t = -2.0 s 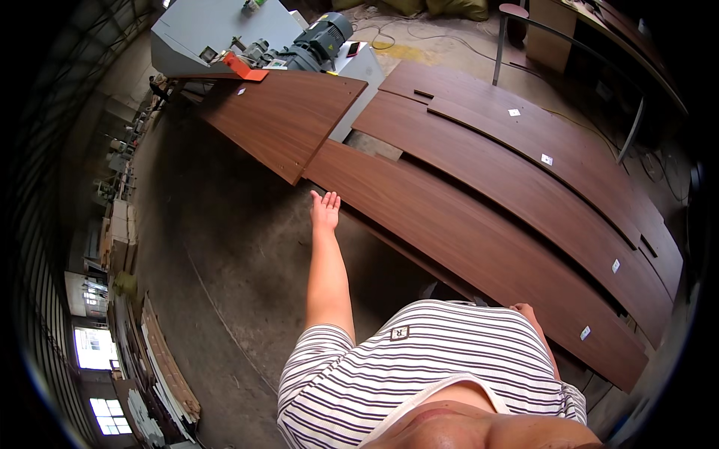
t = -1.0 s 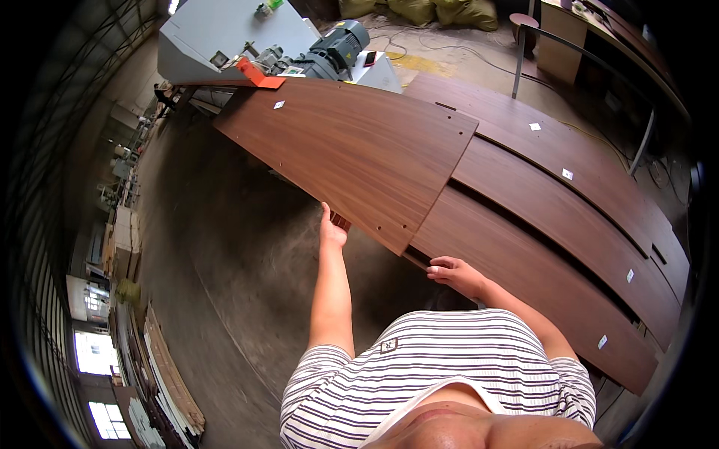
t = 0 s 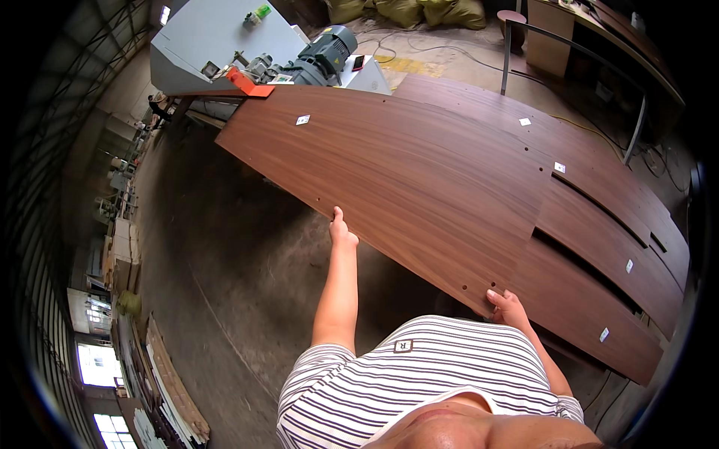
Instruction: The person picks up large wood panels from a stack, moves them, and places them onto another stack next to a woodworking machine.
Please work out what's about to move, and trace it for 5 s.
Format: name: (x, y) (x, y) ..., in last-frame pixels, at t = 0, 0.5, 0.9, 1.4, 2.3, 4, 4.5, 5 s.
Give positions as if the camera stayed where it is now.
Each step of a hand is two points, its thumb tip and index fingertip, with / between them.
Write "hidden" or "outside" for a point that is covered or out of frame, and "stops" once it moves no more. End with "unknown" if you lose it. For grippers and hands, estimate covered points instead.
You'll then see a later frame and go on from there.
long brown wood panel with drilled holes: (371, 168) (418, 187) (447, 203) (479, 223) (536, 254) stops
left hand: (336, 206)/(343, 206) (364, 222)/(368, 220) (369, 220)/(372, 221) (358, 226)/(364, 231) (504, 292)/(505, 296) (408, 329)/(406, 330) (427, 328)/(424, 328) (419, 328)/(417, 330)
right hand: (491, 293)/(491, 291) (565, 329)/(561, 321) (588, 331)/(576, 329) (564, 319)/(556, 323) (612, 358)/(619, 362) unknown

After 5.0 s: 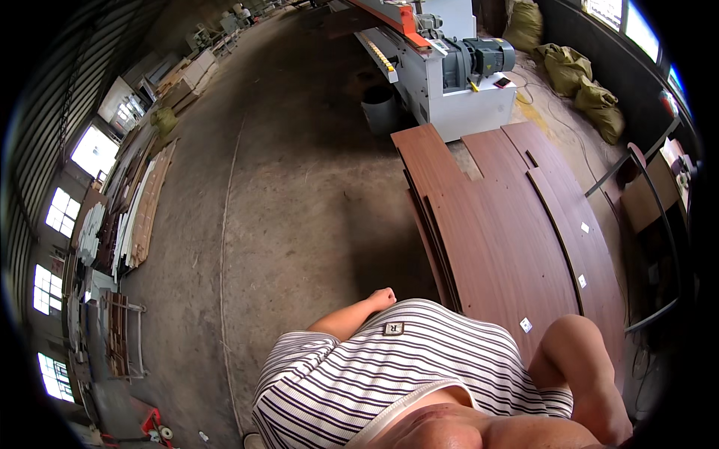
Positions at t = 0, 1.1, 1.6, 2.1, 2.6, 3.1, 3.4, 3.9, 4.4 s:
wide brown wood panel: hidden (390, 44) (390, 44) (390, 44) (390, 44) (390, 44) (390, 44) (390, 44) (406, 76)
left hand: (395, 300)/(392, 300) (367, 330)/(365, 332) (382, 317)/(378, 320) (378, 307)/(375, 311) (398, 296)/(395, 293) (451, 238)/(443, 238) (404, 157)/(403, 166) (359, 110)/(362, 126) (371, 133)/(374, 136)
right hand: outside (558, 384)/(542, 373) (465, 270)/(457, 262) (462, 308)/(467, 309) (469, 336)/(473, 337) (470, 331)/(473, 330) (457, 319)/(459, 321) (453, 321)/(452, 325) (458, 293)/(460, 298)

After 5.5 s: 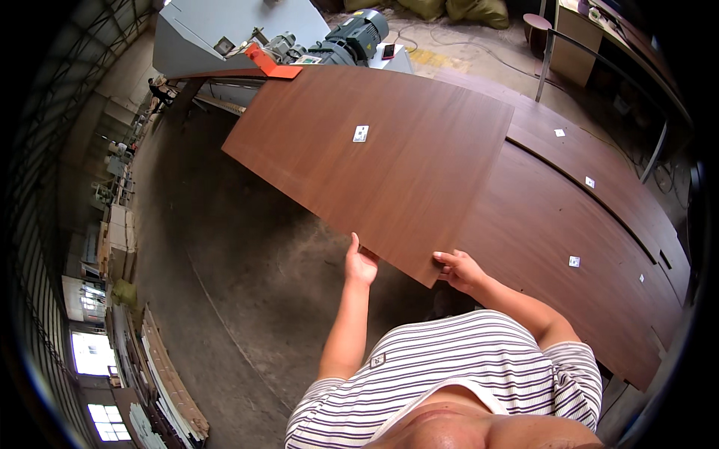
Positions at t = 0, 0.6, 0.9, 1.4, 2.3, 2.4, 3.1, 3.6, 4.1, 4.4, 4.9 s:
wide brown wood panel: (365, 146) (434, 165) (451, 169) (455, 173) (535, 186) (540, 185) (596, 191) stops
left hand: (353, 233)/(366, 228) (354, 215)/(357, 220) (365, 218)/(369, 220) (349, 207)/(357, 211) (464, 190)/(470, 194) (471, 188)/(476, 193) (541, 261)/(535, 258) (511, 320)/(509, 308) (472, 340)/(470, 345) unknown
right hand: (441, 253)/(436, 252) (552, 283)/(543, 279) (561, 281)/(552, 277) (546, 245)/(544, 255) (612, 262)/(611, 271) (615, 262)/(615, 271) (623, 275)/(626, 275) (579, 279)/(578, 276) (555, 333)/(555, 334) (534, 288)/(534, 288) (508, 287)/(507, 285)

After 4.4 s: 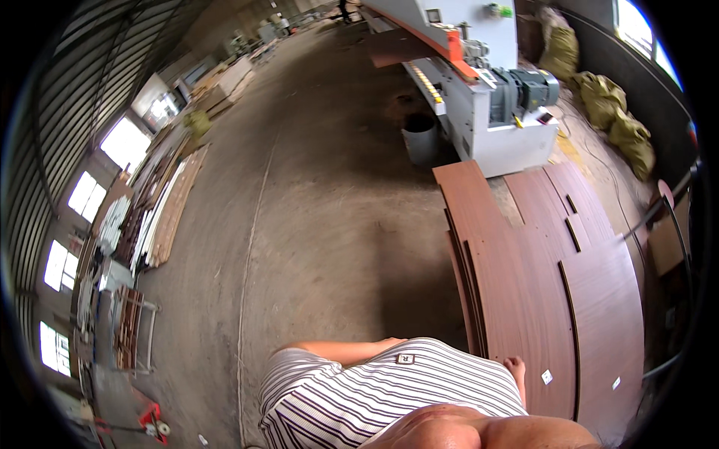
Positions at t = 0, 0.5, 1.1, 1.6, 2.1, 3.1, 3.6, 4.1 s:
wide brown wood panel: (399, 47) (399, 47) (399, 47) (399, 47) (399, 47) (399, 47) (447, 105) (458, 120)
right hand: (505, 361)/(505, 361) (489, 343)/(489, 342) (490, 356)/(491, 356) (485, 368)/(488, 368) (492, 385)/(495, 387) (482, 378)/(479, 383) (470, 391)/(469, 396) (480, 338)/(476, 346)

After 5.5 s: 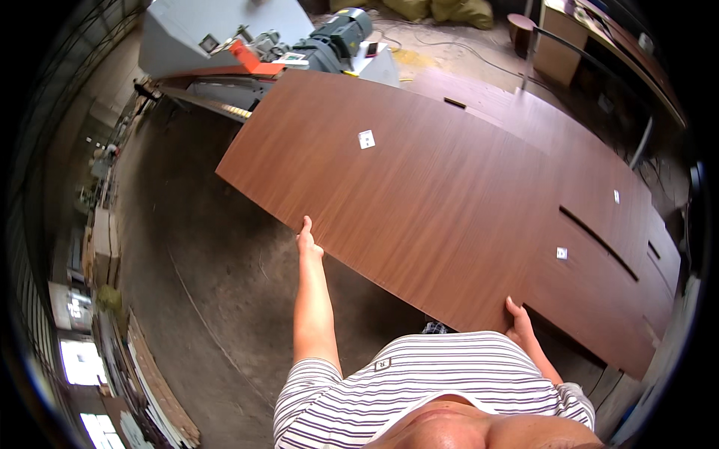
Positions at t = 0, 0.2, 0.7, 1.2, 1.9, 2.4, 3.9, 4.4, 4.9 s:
wide brown wood panel: (393, 180) (411, 192) (456, 214) (555, 264) (594, 268) (592, 256) (587, 179) (569, 165) (569, 165)
left hand: (306, 216)/(310, 221) (302, 227)/(312, 229) (324, 238)/(331, 241) (429, 287)/(433, 293) (498, 316)/(496, 322) (523, 311)/(524, 316) (508, 294)/(520, 263) (511, 293)/(522, 263) (477, 343)/(479, 332)
right hand: (511, 297)/(501, 291) (506, 288)/(489, 288) (507, 301)/(497, 310) (582, 344)/(573, 354) (614, 358)/(605, 368) (630, 322)/(626, 332) (585, 228)/(578, 231) (582, 236)/(573, 239) (542, 340)/(542, 344)

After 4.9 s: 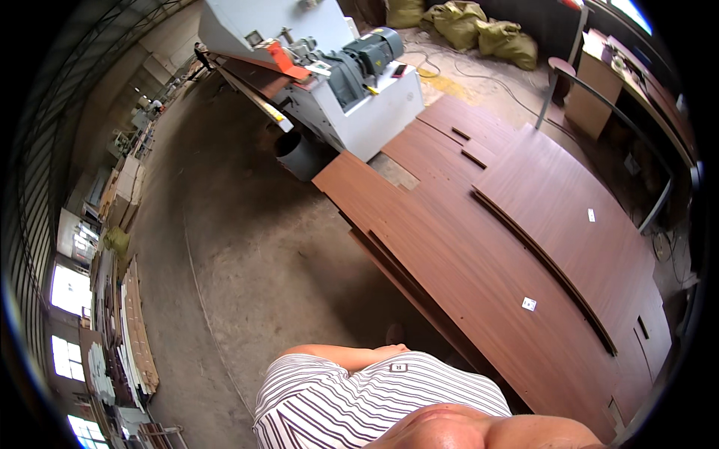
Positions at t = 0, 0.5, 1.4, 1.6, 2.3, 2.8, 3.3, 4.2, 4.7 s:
long narrow brown wood panel: (256, 75) (256, 75) (256, 75) (256, 75) (256, 75) (256, 75) (350, 100) (391, 106) (419, 140)
left hand: (407, 366)/(415, 358) (369, 336)/(372, 323) (389, 338)/(389, 331) (395, 337)/(393, 331) (394, 280)/(396, 283) (354, 180)/(361, 185) (381, 179)/(384, 182) (445, 236)/(441, 236) (439, 228)/(441, 232)
right hand: (487, 394)/(486, 399) (444, 353)/(443, 356) (482, 338)/(484, 340) (486, 344)/(488, 344) (492, 343)/(492, 346) (486, 346)/(487, 347) (488, 356)/(488, 359) (469, 231)/(465, 236) (511, 274)/(507, 275)

